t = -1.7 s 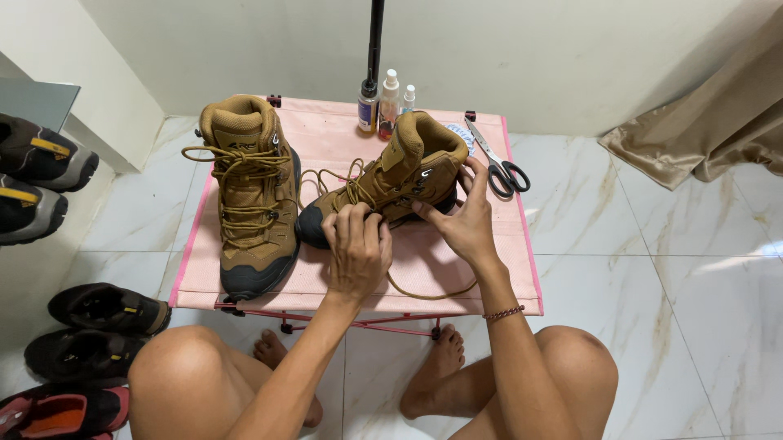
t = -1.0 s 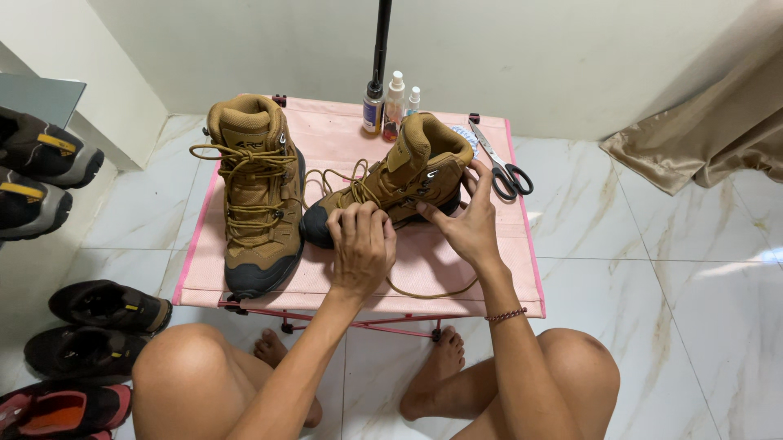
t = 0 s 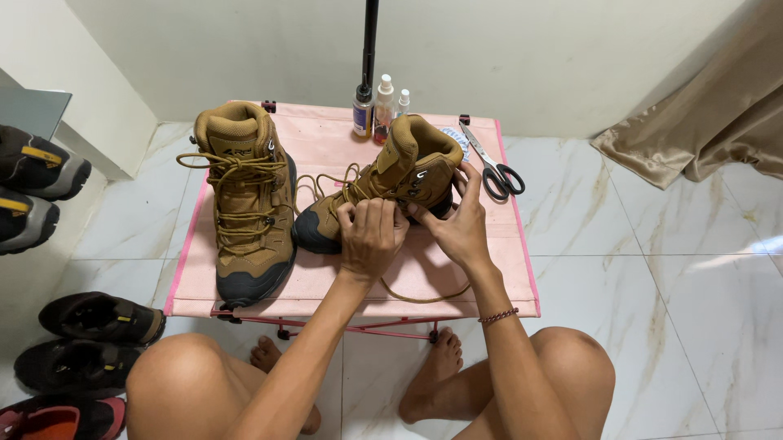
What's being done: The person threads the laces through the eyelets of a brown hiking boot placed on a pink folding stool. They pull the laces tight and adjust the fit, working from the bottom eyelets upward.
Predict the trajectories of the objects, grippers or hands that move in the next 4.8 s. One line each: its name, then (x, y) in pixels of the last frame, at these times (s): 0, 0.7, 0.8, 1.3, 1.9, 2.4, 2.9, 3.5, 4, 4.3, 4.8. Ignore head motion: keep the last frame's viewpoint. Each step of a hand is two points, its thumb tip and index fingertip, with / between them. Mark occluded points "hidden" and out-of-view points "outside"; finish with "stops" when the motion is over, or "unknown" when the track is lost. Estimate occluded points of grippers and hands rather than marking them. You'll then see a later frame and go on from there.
brown shoelace: (352, 192) (353, 195) (352, 195) (353, 196) (353, 195) (354, 195) (382, 208) (391, 220) (403, 196) (402, 196) (400, 108)
left hand: (390, 206)/(392, 206) (374, 229)/(370, 227) (374, 227)/(373, 227) (374, 227)/(374, 227) (376, 225)/(376, 225) (376, 225)/(372, 223) (377, 221)/(377, 219) (382, 225)/(378, 216) (407, 214)/(408, 197) (404, 192)/(409, 194) (396, 66)/(408, 77)
right hand: (403, 207)/(454, 159) (408, 215)/(456, 176) (407, 214)/(455, 176) (407, 214)/(455, 174) (406, 215)/(454, 174) (420, 214)/(450, 192) (404, 204)/(407, 204) (410, 207)/(410, 208) (421, 191)/(429, 193) (439, 196)/(451, 178) (425, 213)/(414, 209)

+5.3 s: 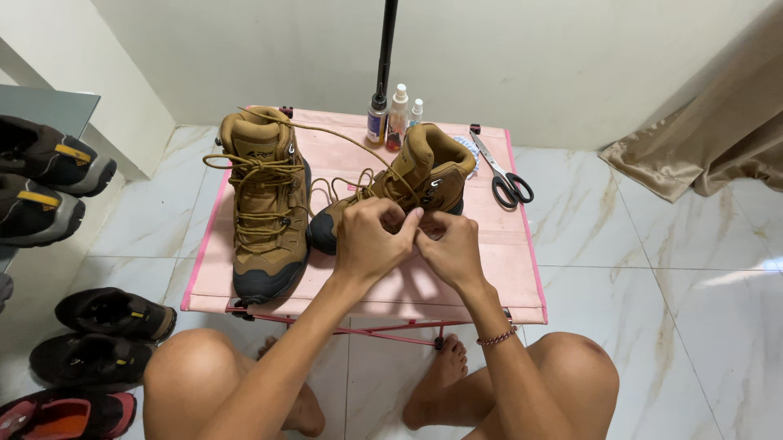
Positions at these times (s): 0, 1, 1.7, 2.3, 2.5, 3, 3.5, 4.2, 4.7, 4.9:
brown shoelace: (401, 183) (390, 168) (382, 155) (382, 170) (385, 158) (386, 144) (392, 153) (386, 160) (398, 167) (418, 161)
left hand: (422, 212)/(404, 220) (414, 194)/(410, 193) (349, 112)/(351, 119) (421, 192)/(410, 191) (414, 185)/(408, 190) (402, 163)/(394, 170) (423, 184)/(407, 178) (411, 182)/(400, 165) (380, 236)/(388, 181) (382, 237)/(384, 177)
right hand: (413, 229)/(411, 225) (437, 220)/(463, 180) (434, 219)/(463, 189) (410, 239)/(407, 229) (397, 243)/(398, 231) (390, 234)/(384, 235) (394, 237)/(387, 240) (411, 219)/(425, 216) (426, 208)/(425, 212) (464, 191)/(466, 193)

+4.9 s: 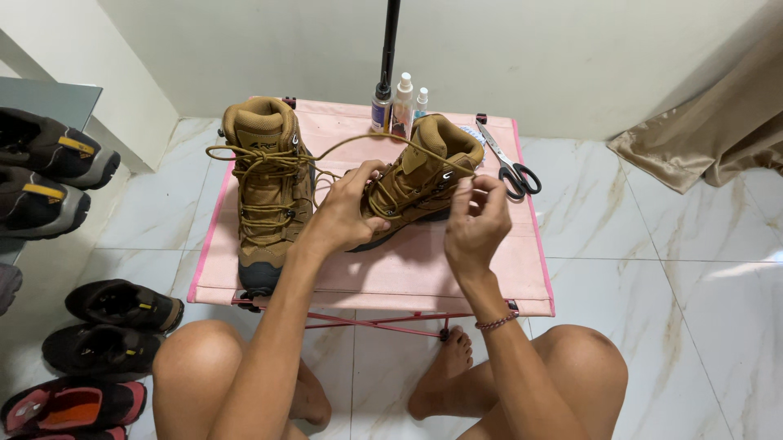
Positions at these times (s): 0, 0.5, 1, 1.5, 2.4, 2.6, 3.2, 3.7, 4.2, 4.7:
brown hiking boot: (409, 186) (409, 186) (411, 188) (419, 188) (422, 191) (425, 192) (422, 200) stops
brown shoelace: (422, 150) (415, 242) (413, 245) (417, 250) (347, 203) (347, 203) (402, 209) (411, 212) (400, 197) (403, 209)
left hand: (386, 228)/(388, 168) (390, 224)/(388, 170) (400, 240)/(379, 171) (418, 241)/(386, 186) (426, 246)/(393, 180) (427, 289)/(396, 226) (401, 215)/(390, 184) (391, 222)/(389, 220) (364, 186)/(359, 191) (361, 203)/(362, 210)
right hand: (469, 181)/(471, 183) (431, 195)/(443, 191) (441, 191)/(452, 190) (460, 185)/(462, 182) (397, 198)/(466, 165) (398, 199)/(470, 168) (409, 204)/(457, 155) (441, 210)/(455, 172) (463, 194)/(474, 169) (444, 208)/(436, 203)

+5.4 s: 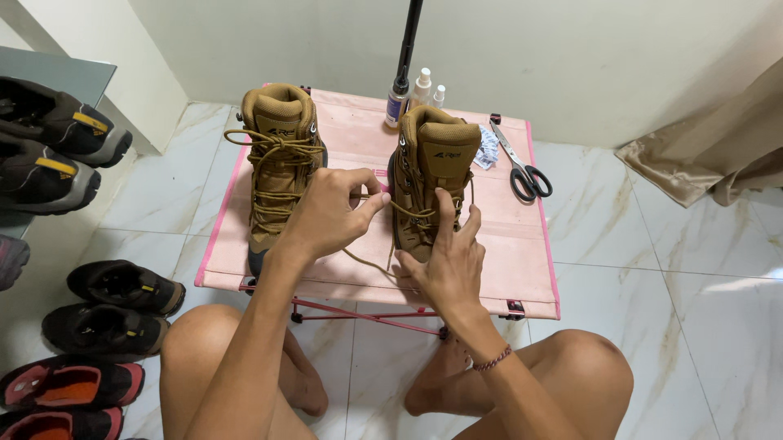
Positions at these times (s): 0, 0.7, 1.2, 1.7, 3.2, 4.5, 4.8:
brown hiking boot: (431, 193) (405, 211) (412, 205) (414, 206) (421, 206) (410, 201) (409, 202)
brown shoelace: (404, 209) (426, 225) (425, 209) (446, 210) (440, 187) (445, 216) (445, 209)
left hand: (385, 198)/(381, 201) (410, 224)/(415, 224) (429, 222)/(424, 229) (435, 216)/(439, 223) (389, 184)/(387, 203) (434, 220)/(433, 218) (422, 209)/(423, 195)
right hand: (402, 256)/(444, 189) (443, 278)/(440, 194) (450, 246)/(443, 187) (442, 231)/(453, 176) (492, 193)/(495, 191) (440, 230)/(434, 220) (456, 219)/(451, 212)

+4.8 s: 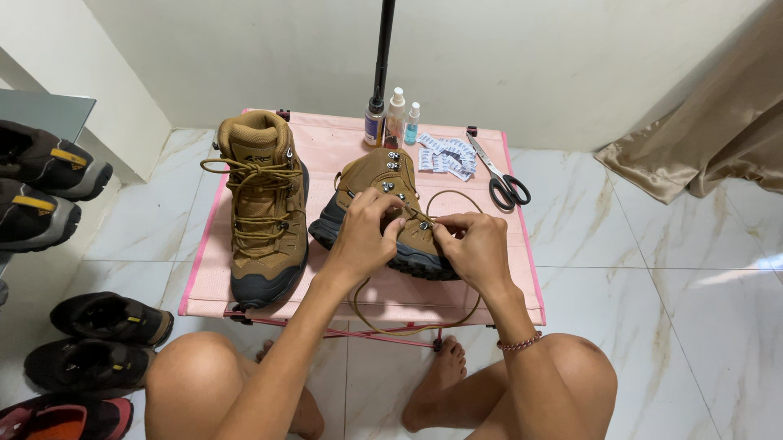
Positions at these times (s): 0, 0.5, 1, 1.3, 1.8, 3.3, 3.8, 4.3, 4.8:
brown shoelace: (426, 219) (420, 220) (419, 219) (414, 219) (418, 220) (417, 220) (417, 220) (418, 221) (409, 204)
right hand: (436, 228)/(432, 222) (428, 229)/(424, 224) (426, 224)/(427, 225) (417, 220)/(417, 221) (426, 220)/(425, 223) (427, 222)/(424, 208) (425, 222)/(424, 212) (425, 224)/(426, 220) (410, 203)/(413, 201)

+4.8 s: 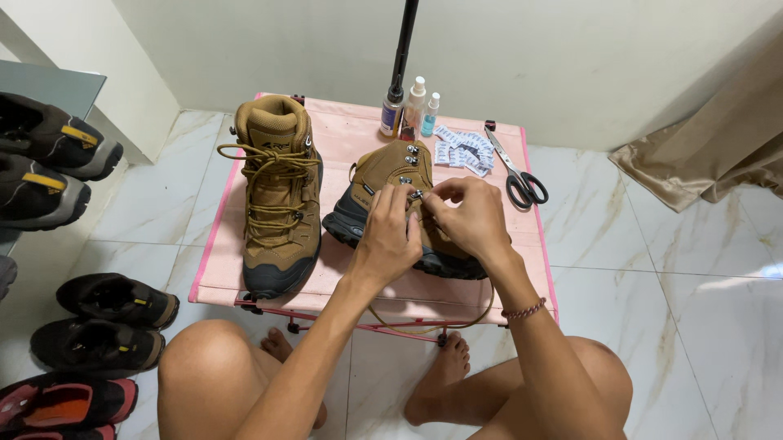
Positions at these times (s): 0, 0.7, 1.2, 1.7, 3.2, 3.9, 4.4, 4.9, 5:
brown shoelace: (426, 198) (431, 212) (433, 213) (430, 212) (419, 174) (426, 178) (433, 179) (424, 192) (419, 190)
right hand: (427, 197)/(430, 196) (436, 213)/(438, 217) (435, 216)/(439, 217) (431, 211)/(437, 212) (426, 173)/(423, 180) (430, 172)/(436, 184) (440, 154)/(438, 159) (418, 183)/(422, 187) (414, 189)/(422, 192)

